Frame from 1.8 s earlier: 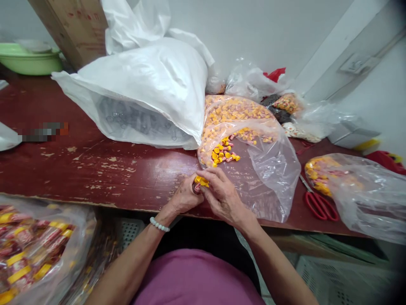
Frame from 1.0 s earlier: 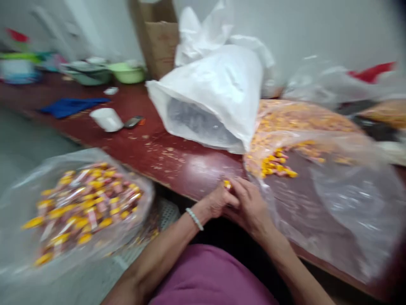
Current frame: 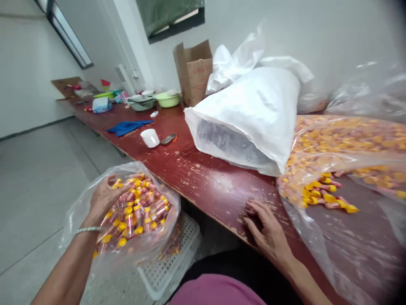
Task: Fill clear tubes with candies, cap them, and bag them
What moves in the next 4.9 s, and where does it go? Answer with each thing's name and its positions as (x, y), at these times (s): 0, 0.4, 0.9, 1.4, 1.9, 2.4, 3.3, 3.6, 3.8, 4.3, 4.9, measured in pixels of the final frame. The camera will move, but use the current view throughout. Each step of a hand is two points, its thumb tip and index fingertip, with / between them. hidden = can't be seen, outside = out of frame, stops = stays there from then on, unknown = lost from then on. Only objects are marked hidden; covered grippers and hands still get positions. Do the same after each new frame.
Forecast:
bunch of clear tubes: hidden hidden hidden hidden (251, 187) (245, 198) (245, 198) (245, 198) (245, 198) (240, 199) (247, 208)
right hand: (248, 216)/(246, 204) (255, 215)/(250, 207) (260, 211)/(254, 205) (258, 210)/(252, 206) (272, 210)/(276, 193) (263, 201)/(258, 184) (269, 211)/(258, 198) (273, 209)/(264, 203) (261, 204)/(256, 197) (243, 202)/(240, 194) (246, 204)/(244, 195)

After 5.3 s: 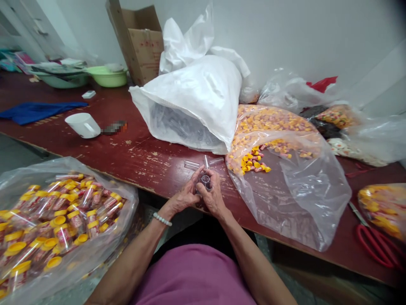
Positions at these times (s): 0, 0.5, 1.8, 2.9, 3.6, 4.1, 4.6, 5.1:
bunch of clear tubes: (203, 182) (200, 184) (208, 183) (217, 186) (223, 189) (225, 188) (219, 184) (229, 195)
yellow cap with pink candy: hidden hidden hidden (250, 166) (239, 187) (227, 187) hidden hidden
left hand: (207, 196)/(204, 167) (209, 193)/(207, 176) (218, 194)/(210, 181) (221, 200)/(219, 186) (222, 201)/(225, 192) (227, 200)/(226, 191) (225, 201)/(221, 187) (225, 207)/(229, 197)
right hand: (198, 184)/(204, 170) (191, 193)/(205, 168) (271, 169)/(267, 164) (254, 178)/(245, 169) (237, 192)/(233, 182) (231, 194)/(228, 186) (260, 169)/(259, 167) (236, 186)/(230, 181)

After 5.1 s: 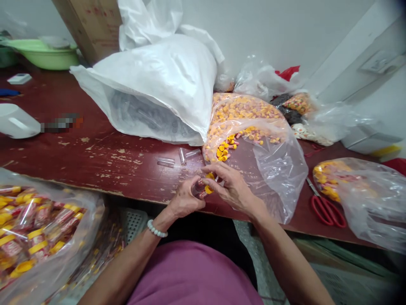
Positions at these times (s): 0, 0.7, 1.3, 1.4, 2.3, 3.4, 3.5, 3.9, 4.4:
bunch of clear tubes: (201, 189) (193, 184) (192, 187) (187, 181) (196, 185) (162, 191) (148, 189) outside hidden
yellow cap with pink candy: (209, 176) (197, 180) hidden hidden hidden hidden hidden hidden hidden
yellow cap with pink candy: hidden hidden hidden (217, 162) (197, 179) hidden hidden hidden hidden
left hand: (201, 200)/(204, 189) (197, 201)/(200, 188) (198, 202)/(198, 191) (195, 196)/(193, 185) unknown
right hand: (207, 179)/(202, 174) (195, 206)/(198, 178) (200, 196)/(200, 181) (217, 168)/(213, 163) (199, 188)/(195, 171) (164, 217)/(169, 175) (162, 217)/(168, 174) (178, 198)/(176, 185) (186, 176)/(182, 169)

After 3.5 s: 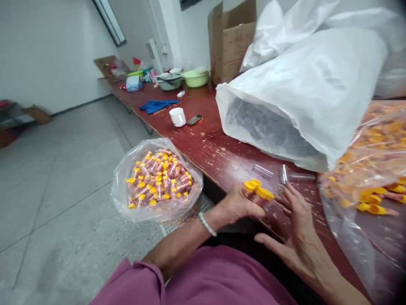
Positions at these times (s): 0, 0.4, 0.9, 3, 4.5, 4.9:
bunch of clear tubes: (258, 194) (162, 159) hidden hidden hidden hidden
bunch of clear tubes: hidden hidden hidden (287, 176) (247, 161) (269, 170)
clear plastic tube: (301, 177) (301, 177) (301, 177) (327, 194) hidden hidden
left hand: (265, 212)/(263, 199) (169, 163)/(165, 157) (233, 170)/(237, 164) (301, 183)/(298, 176) (263, 170)/(255, 162) (287, 182)/(277, 169)
right hand: (263, 229)/(287, 191) (281, 220)/(280, 205) (296, 200)/(291, 190) (319, 194)/(327, 182) (285, 155)/(287, 152) (285, 180)/(282, 174)

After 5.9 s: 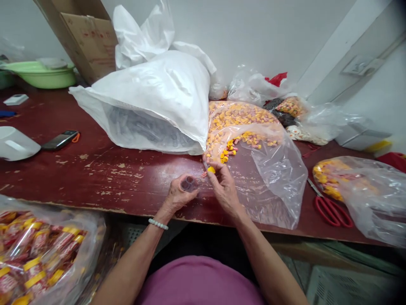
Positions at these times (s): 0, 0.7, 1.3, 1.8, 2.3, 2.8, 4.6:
yellow cap with pink candy: (210, 171) (197, 181) (198, 180) hidden hidden hidden hidden
yellow cap with pink candy: hidden hidden (213, 173) (195, 181) (196, 181) (198, 184) hidden
yellow cap with pink candy: hidden hidden hidden hidden (225, 156) (197, 171) hidden
right hand: (210, 172)/(210, 164) (219, 183)/(206, 176) (219, 174)/(213, 167) (205, 194)/(191, 186) (224, 158)/(223, 154) (196, 175)/(197, 170) (201, 172)/(199, 162)

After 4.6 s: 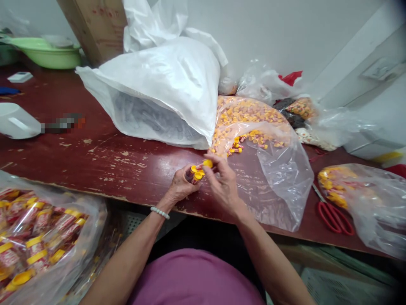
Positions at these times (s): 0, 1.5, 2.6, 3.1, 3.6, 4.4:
bunch of clear tubes: (195, 175) outside hidden hidden hidden hidden
bunch of clear tubes: hidden hidden hidden (157, 132) (177, 159) hidden
left hand: (202, 182)/(198, 175) outside (162, 120)/(149, 114) (165, 134)/(164, 134) (181, 159)/(185, 156) unknown
right hand: (208, 167)/(206, 156) (194, 173)/(194, 172) (200, 168)/(196, 168) (199, 168)/(195, 167) (186, 173)/(184, 161) (193, 168)/(195, 157)

